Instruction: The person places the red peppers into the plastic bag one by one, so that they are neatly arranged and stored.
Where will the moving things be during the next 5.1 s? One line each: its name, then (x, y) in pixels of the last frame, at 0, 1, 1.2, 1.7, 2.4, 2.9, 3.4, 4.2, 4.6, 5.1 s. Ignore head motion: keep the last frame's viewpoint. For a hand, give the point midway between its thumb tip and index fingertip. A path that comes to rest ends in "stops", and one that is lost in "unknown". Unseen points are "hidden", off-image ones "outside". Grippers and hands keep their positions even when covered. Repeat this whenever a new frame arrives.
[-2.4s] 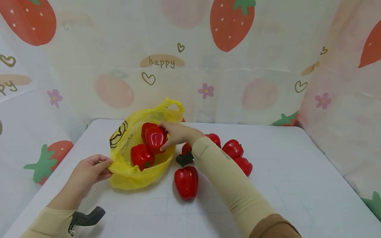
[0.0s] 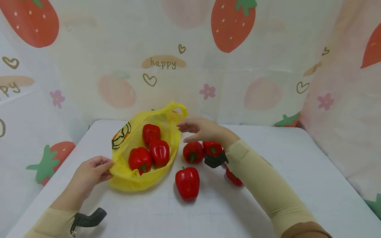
red bell pepper: (187, 183) (187, 183) (187, 183) (187, 183) (187, 181) (187, 182) (189, 170) (183, 143) (177, 142) (174, 144)
right hand: (179, 133) (189, 167) (188, 173) (187, 175) (189, 176) (188, 176) (191, 166) (184, 141) (178, 140) (175, 141)

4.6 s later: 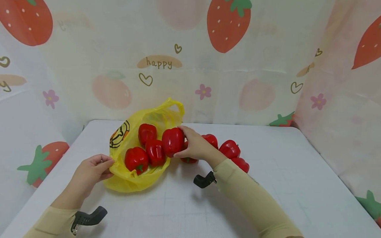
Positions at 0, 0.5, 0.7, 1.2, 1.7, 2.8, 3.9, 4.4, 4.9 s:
red bell pepper: (173, 142) (171, 144) (169, 145) (164, 147) (158, 150) (154, 160) stops
right hand: (175, 140) (172, 141) (171, 142) (166, 144) (161, 147) (158, 159) (164, 151) (180, 140) (204, 139)

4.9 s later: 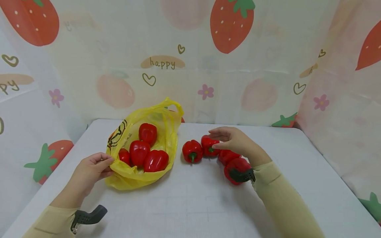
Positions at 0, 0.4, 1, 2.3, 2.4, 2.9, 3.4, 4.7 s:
red bell pepper: (237, 170) (237, 170) (236, 172) (226, 179) (224, 178) (222, 177) (222, 171) (187, 133)
right hand: (207, 138) (225, 150) (232, 160) (223, 173) (223, 172) (221, 171) (222, 167) (188, 133)

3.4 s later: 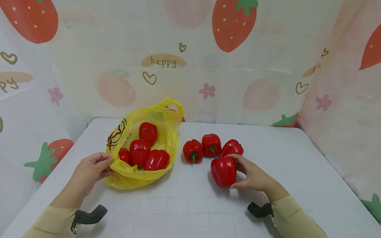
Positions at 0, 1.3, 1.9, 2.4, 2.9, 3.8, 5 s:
red bell pepper: (223, 171) (188, 133) (168, 130) (162, 133) (157, 136) stops
right hand: (223, 167) (188, 132) (168, 129) (162, 133) (159, 135) (160, 135) (192, 126)

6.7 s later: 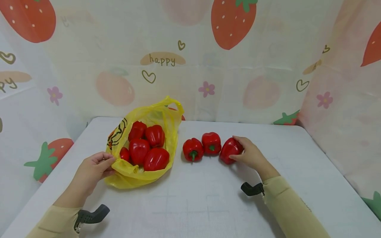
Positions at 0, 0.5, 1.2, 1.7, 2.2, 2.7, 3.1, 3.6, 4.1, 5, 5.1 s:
red bell pepper: (231, 151) (231, 151) (229, 153) (229, 153) (232, 151) (233, 147) (227, 139) (204, 130) (182, 131) (168, 135) (167, 135)
right hand: (226, 144) (227, 145) (226, 148) (225, 149) (228, 149) (230, 145) (224, 139) (203, 131) (183, 131) (169, 135) (169, 135)

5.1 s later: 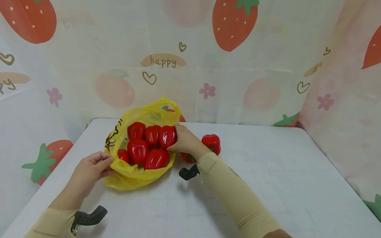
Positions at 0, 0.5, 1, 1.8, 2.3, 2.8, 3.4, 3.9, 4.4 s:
red bell pepper: (168, 137) (165, 136) (165, 139) (160, 130) (150, 132) (138, 126) stops
right hand: (170, 137) (166, 137) (167, 139) (163, 130) (153, 132) (142, 125) (142, 124) (148, 123) (170, 118)

